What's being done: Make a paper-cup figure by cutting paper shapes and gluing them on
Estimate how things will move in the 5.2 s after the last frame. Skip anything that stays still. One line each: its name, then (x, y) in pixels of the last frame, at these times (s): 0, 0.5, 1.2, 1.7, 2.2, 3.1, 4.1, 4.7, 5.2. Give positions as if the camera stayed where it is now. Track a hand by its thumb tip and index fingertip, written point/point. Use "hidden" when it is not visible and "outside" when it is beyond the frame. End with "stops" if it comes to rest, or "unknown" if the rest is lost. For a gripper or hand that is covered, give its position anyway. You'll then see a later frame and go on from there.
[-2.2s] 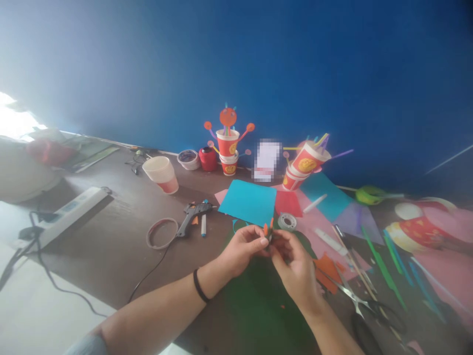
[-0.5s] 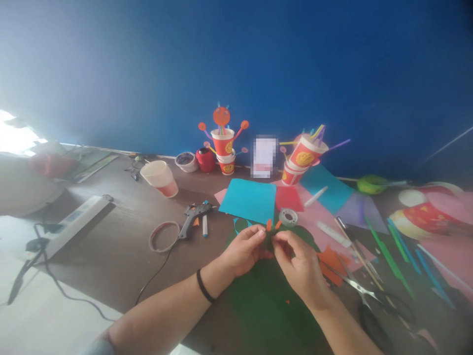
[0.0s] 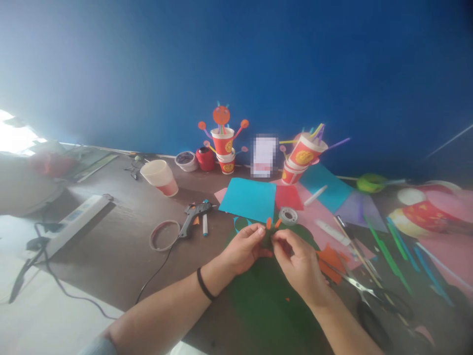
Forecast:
left hand: (265, 227)/(270, 232) (265, 228)/(268, 234) (264, 228)/(270, 231) (262, 227)/(272, 229) (259, 222)/(269, 222) (258, 219)/(270, 222) (262, 223)/(271, 227) (263, 222)/(269, 222) (260, 222)/(268, 218)
right hand: (276, 241)/(273, 242) (277, 241)/(274, 242) (279, 241)/(272, 238) (283, 238)/(276, 235) (277, 242)/(274, 234) (268, 250)/(266, 243) (269, 248)/(267, 237) (269, 246)/(275, 222) (365, 219)/(361, 210)

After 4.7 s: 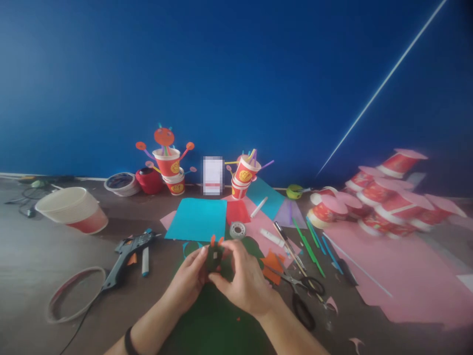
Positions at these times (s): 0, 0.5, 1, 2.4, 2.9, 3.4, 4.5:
green paper head with orange antennae: (215, 255) (216, 254) (217, 257) (220, 260) (219, 259) (217, 259) (223, 261)
left hand: (212, 248)/(219, 246) (208, 250)/(218, 242) (211, 257)/(215, 250) (217, 266)/(221, 256) (215, 264)/(221, 255) (209, 252)/(221, 253) (225, 275)/(225, 252)
right hand: (218, 273)/(222, 246) (282, 232)/(278, 225) (228, 266)/(224, 255) (228, 268)/(226, 267) (230, 266)/(226, 257) (230, 270)/(223, 262) (228, 268)/(226, 269)

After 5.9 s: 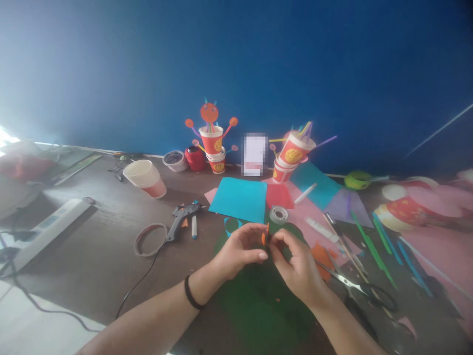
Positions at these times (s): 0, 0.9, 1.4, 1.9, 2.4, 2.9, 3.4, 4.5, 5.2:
left hand: (268, 259)/(266, 230) (270, 259)/(267, 245) (273, 263)/(268, 246) (271, 259)/(268, 244) (273, 262)/(270, 245) (271, 259)/(267, 243) (271, 259)/(268, 244) (266, 251)/(264, 240) (263, 242)/(256, 231)

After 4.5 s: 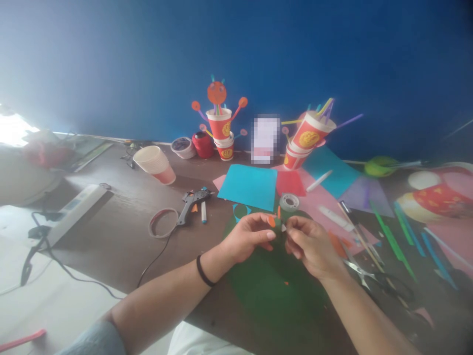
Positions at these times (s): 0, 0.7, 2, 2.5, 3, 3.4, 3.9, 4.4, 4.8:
green paper head with orange antennae: (279, 226) (271, 220) (293, 248) (334, 190) (368, 88) (336, 100) (338, 94) (323, 102) (317, 104)
left hand: (276, 236)/(274, 225) (272, 227)/(265, 217) (292, 255)/(281, 239) (295, 174)/(292, 171) (323, 104)/(321, 96) (323, 106)/(319, 108) (320, 107)/(319, 110) (308, 112)/(318, 107) (308, 111)/(315, 111)
right hand: (284, 229)/(290, 235) (275, 235)/(281, 228) (303, 255)/(293, 230) (346, 196)/(338, 189) (380, 86)/(374, 86) (347, 96)/(347, 95) (345, 92)/(344, 91) (331, 98)/(330, 101) (324, 100)/(321, 102)

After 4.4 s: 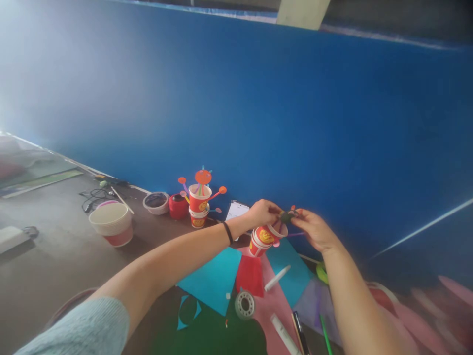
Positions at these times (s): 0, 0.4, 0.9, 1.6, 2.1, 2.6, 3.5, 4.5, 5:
left hand: (276, 218)/(284, 215) (276, 218)/(282, 218) (281, 220)/(281, 218) (286, 217)/(280, 219) (285, 218)/(278, 220) (277, 214)/(283, 206) (173, 227)/(178, 246) outside outside
right hand: (291, 218)/(291, 216) (287, 217)/(286, 214) (287, 216)/(290, 216) (284, 215)/(284, 214) (285, 215)/(283, 214) (295, 212)/(294, 205) (414, 345)/outside outside outside

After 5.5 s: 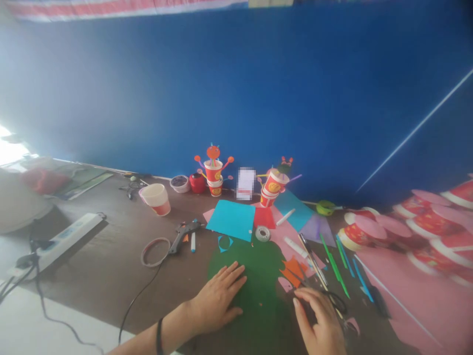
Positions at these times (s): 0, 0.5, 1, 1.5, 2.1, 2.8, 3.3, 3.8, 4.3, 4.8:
orange paper scrap: (293, 272) (293, 272) (299, 272) (296, 271) (295, 267) (248, 283) (242, 276) (251, 282) (251, 286) (249, 281)
black-handled scissors: (321, 294) (321, 294) (315, 294) (331, 312) (336, 328) (330, 326) stops
small white tape spool: (262, 234) (262, 234) (262, 234) (262, 234) (262, 234) (262, 234) (262, 234) (263, 235) (264, 283) (255, 291)
left hand: (235, 317)/(248, 281) (249, 293)/(252, 277) (305, 290)/(291, 262) (298, 286)/(290, 263) (294, 272)/(290, 263) (249, 288)/(244, 278) (230, 285)/(240, 264) (241, 304)/(248, 285) (237, 309)/(244, 301) (237, 318)/(247, 301)
right hand: (298, 304)/(295, 296) (328, 316)/(330, 299) (322, 315)/(329, 301) (343, 327)/(343, 318) (347, 347)/(348, 342) (258, 292)/(259, 306) (269, 265)/(269, 264) (265, 243)/(263, 238) (268, 299)/(264, 289) (260, 309)/(254, 293)

